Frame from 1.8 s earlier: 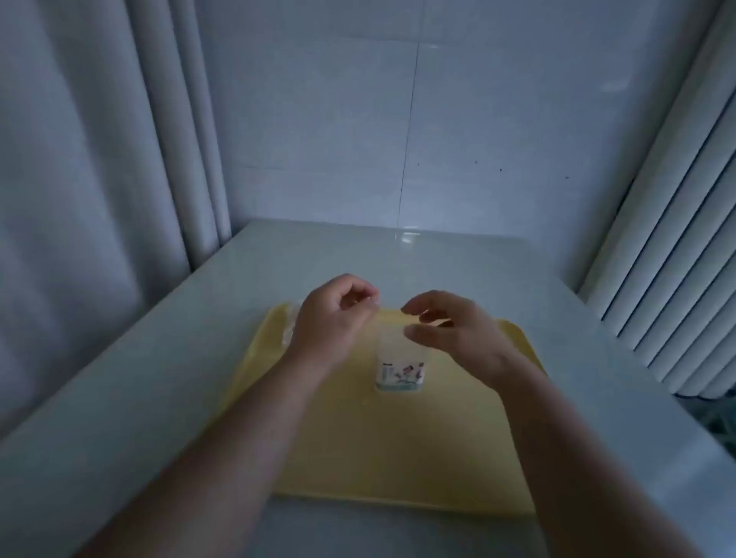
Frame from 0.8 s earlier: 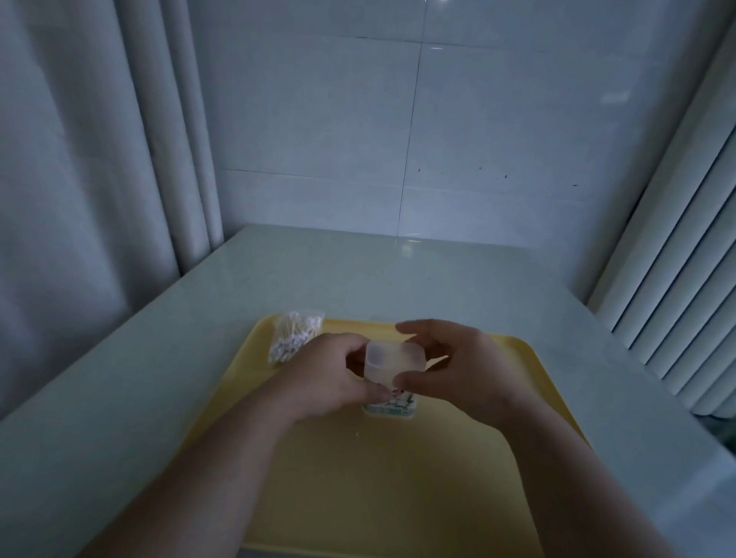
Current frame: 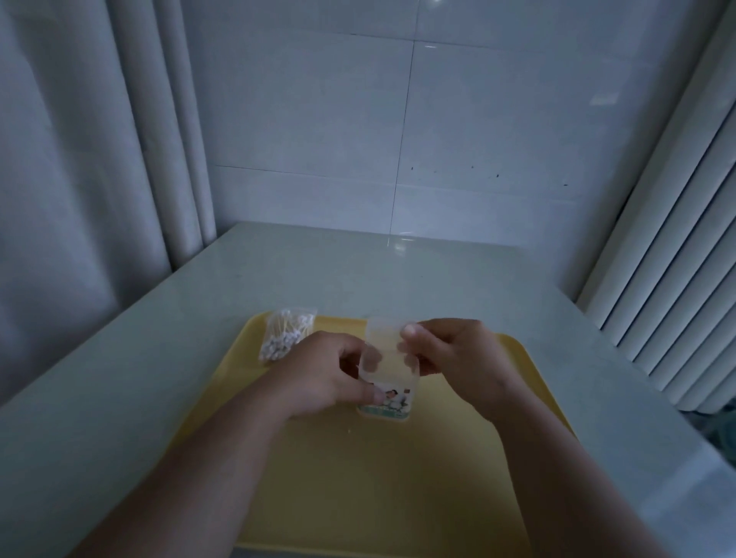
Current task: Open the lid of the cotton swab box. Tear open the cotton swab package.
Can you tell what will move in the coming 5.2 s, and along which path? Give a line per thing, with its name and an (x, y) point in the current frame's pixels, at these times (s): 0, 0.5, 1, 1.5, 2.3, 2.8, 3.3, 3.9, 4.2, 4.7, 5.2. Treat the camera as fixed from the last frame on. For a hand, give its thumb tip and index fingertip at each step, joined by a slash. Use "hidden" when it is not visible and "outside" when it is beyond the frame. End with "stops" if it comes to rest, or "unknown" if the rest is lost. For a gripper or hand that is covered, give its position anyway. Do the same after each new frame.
clear plastic cotton swab package: (286, 333) (286, 333) (289, 325) (293, 269) (374, 317) (378, 321) (376, 336) (379, 330) (374, 336) (375, 329) (380, 330)
left hand: (384, 399)/(381, 367) (363, 406)/(374, 368) (329, 367)/(321, 330) (296, 286)/(283, 277) (354, 307)/(359, 293) (367, 306)/(364, 302) (377, 318)/(376, 316) (373, 322)/(369, 304) (382, 335)/(378, 303) (379, 329)/(375, 299) (385, 333)/(381, 300)
right hand: (403, 327)/(400, 342) (427, 309)/(409, 340) (442, 301)/(424, 324) (442, 304)/(432, 319) (413, 319)/(404, 308) (411, 315)/(401, 302) (408, 324)/(395, 323) (415, 317)/(404, 312) (399, 326)/(395, 323) (410, 314)/(405, 313) (416, 316)/(405, 305)

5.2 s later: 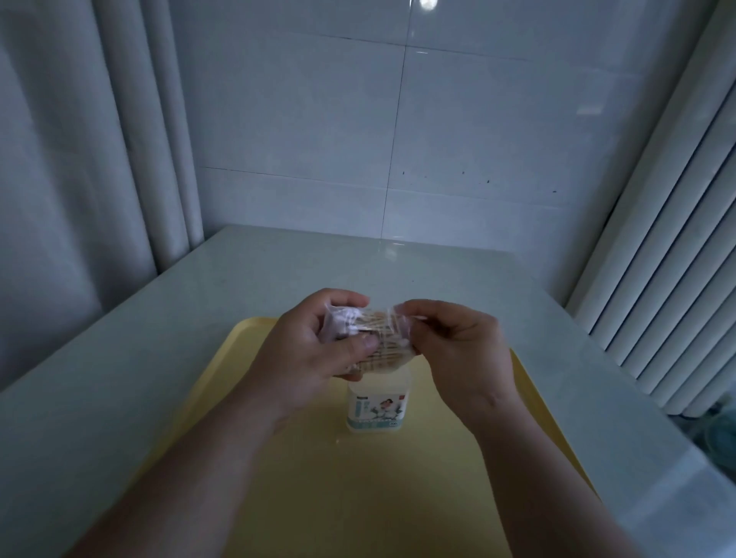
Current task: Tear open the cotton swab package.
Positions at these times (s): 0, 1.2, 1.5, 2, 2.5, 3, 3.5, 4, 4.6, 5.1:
clear plastic cotton swab package: (368, 338) (362, 332) (365, 336) (362, 327) (359, 333) (343, 316) (323, 303) (320, 301) (336, 312) (371, 315)
small bunch of cotton swabs: hidden hidden hidden (399, 311) (402, 319) (419, 307) (397, 350) (368, 379) stops
left hand: (374, 340)/(370, 306) (366, 328)/(366, 296) (377, 339)/(370, 298) (367, 327)/(367, 295) (365, 332)/(365, 299) (343, 309)/(345, 288) (321, 298)/(321, 279) (320, 295)/(319, 278) (338, 305)/(338, 287) (363, 317)/(351, 276)
right hand: (406, 322)/(395, 310) (401, 316)/(395, 311) (398, 323)/(388, 315) (409, 315)/(401, 307) (402, 321)/(395, 314) (433, 309)/(427, 302) (413, 339)/(407, 340) (377, 362)/(365, 341) (417, 304)/(409, 301) (391, 325)/(396, 307)

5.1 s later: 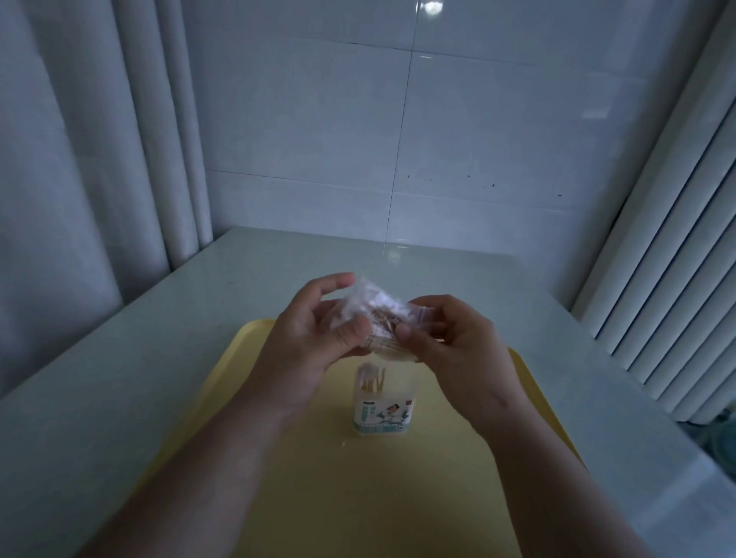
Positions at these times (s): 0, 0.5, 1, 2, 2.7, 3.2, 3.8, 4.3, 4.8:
clear plastic cotton swab package: (378, 319) (389, 315) (396, 319) (390, 326) (394, 321) (391, 311) (391, 315) (394, 312) (396, 311)
left hand: (371, 320)/(359, 280) (374, 322)/(370, 316) (378, 332)/(375, 335) (366, 331)/(364, 337) (366, 319)/(369, 324) (358, 311)/(362, 315) (368, 320)/(369, 325) stops
right hand: (398, 328)/(403, 311) (403, 319)/(404, 317) (415, 312)/(415, 322) (413, 319)/(412, 328) (407, 316)/(408, 322) (412, 311)/(417, 315) stops

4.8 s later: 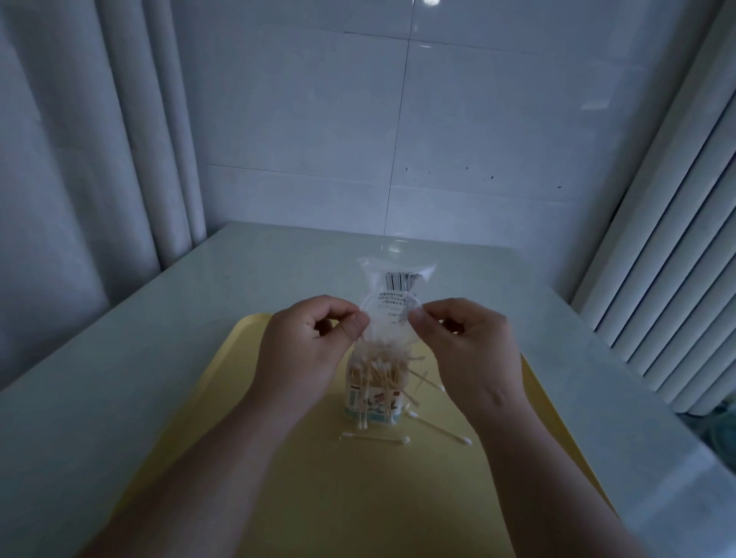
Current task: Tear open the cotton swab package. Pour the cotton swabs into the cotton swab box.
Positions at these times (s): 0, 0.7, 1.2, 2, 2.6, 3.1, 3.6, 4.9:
clear plastic cotton swab package: (392, 303) (472, 298) (463, 364) (475, 360) (487, 354) stops
left hand: (364, 313)/(365, 317) (331, 339)/(342, 326) (363, 417)/(371, 369) (373, 362)/(356, 342) (387, 341)/(379, 335) (369, 348)/(362, 342) (340, 343)/(364, 331) (365, 342)/(355, 333)
right hand: (411, 304)/(413, 312) (486, 305)/(482, 326) (480, 334)/(486, 343) (390, 352)/(390, 315) (430, 318)/(425, 326) (395, 352)/(388, 342) (425, 346)/(405, 336) (419, 373)/(412, 354)

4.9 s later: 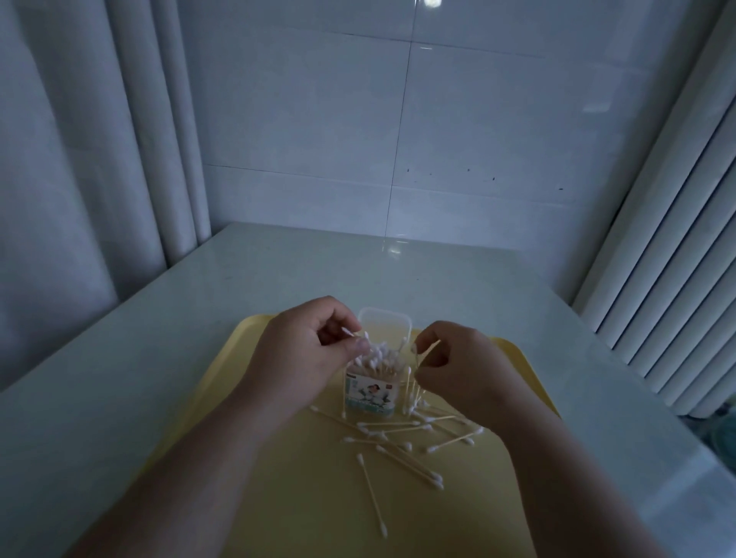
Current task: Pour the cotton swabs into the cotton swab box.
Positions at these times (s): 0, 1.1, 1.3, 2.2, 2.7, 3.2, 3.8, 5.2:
left hand: (368, 343)/(358, 335) (373, 345)/(366, 327) (361, 338)/(364, 339) (367, 343)/(375, 339) (372, 356)/(366, 344) (372, 356)/(362, 346) (363, 348)/(363, 341) (350, 341)/(358, 331)
right hand: (421, 375)/(415, 356) (392, 352)/(385, 348) (392, 347)/(390, 342) (387, 353)/(383, 345) (408, 363)/(378, 351) (418, 347)/(394, 358) (412, 351)/(387, 352) (409, 331)/(402, 321)

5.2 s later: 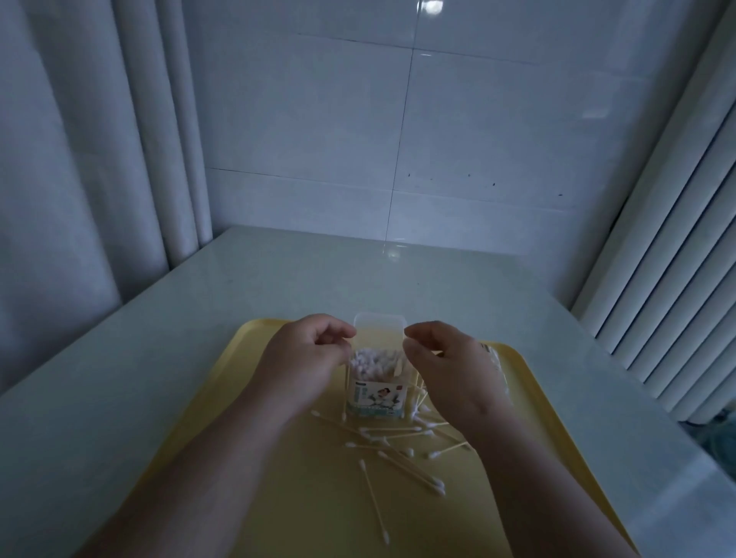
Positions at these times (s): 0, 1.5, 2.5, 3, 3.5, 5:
left hand: (352, 347)/(360, 337) (328, 366)/(341, 345) (364, 360)/(370, 336) (385, 364)/(371, 335) (361, 370)/(370, 342) (350, 335)/(359, 336)
right hand: (411, 338)/(404, 327) (400, 357)/(404, 329) (377, 383)/(378, 341) (374, 366)/(377, 337) (378, 369)/(382, 339) (415, 337)/(407, 334)

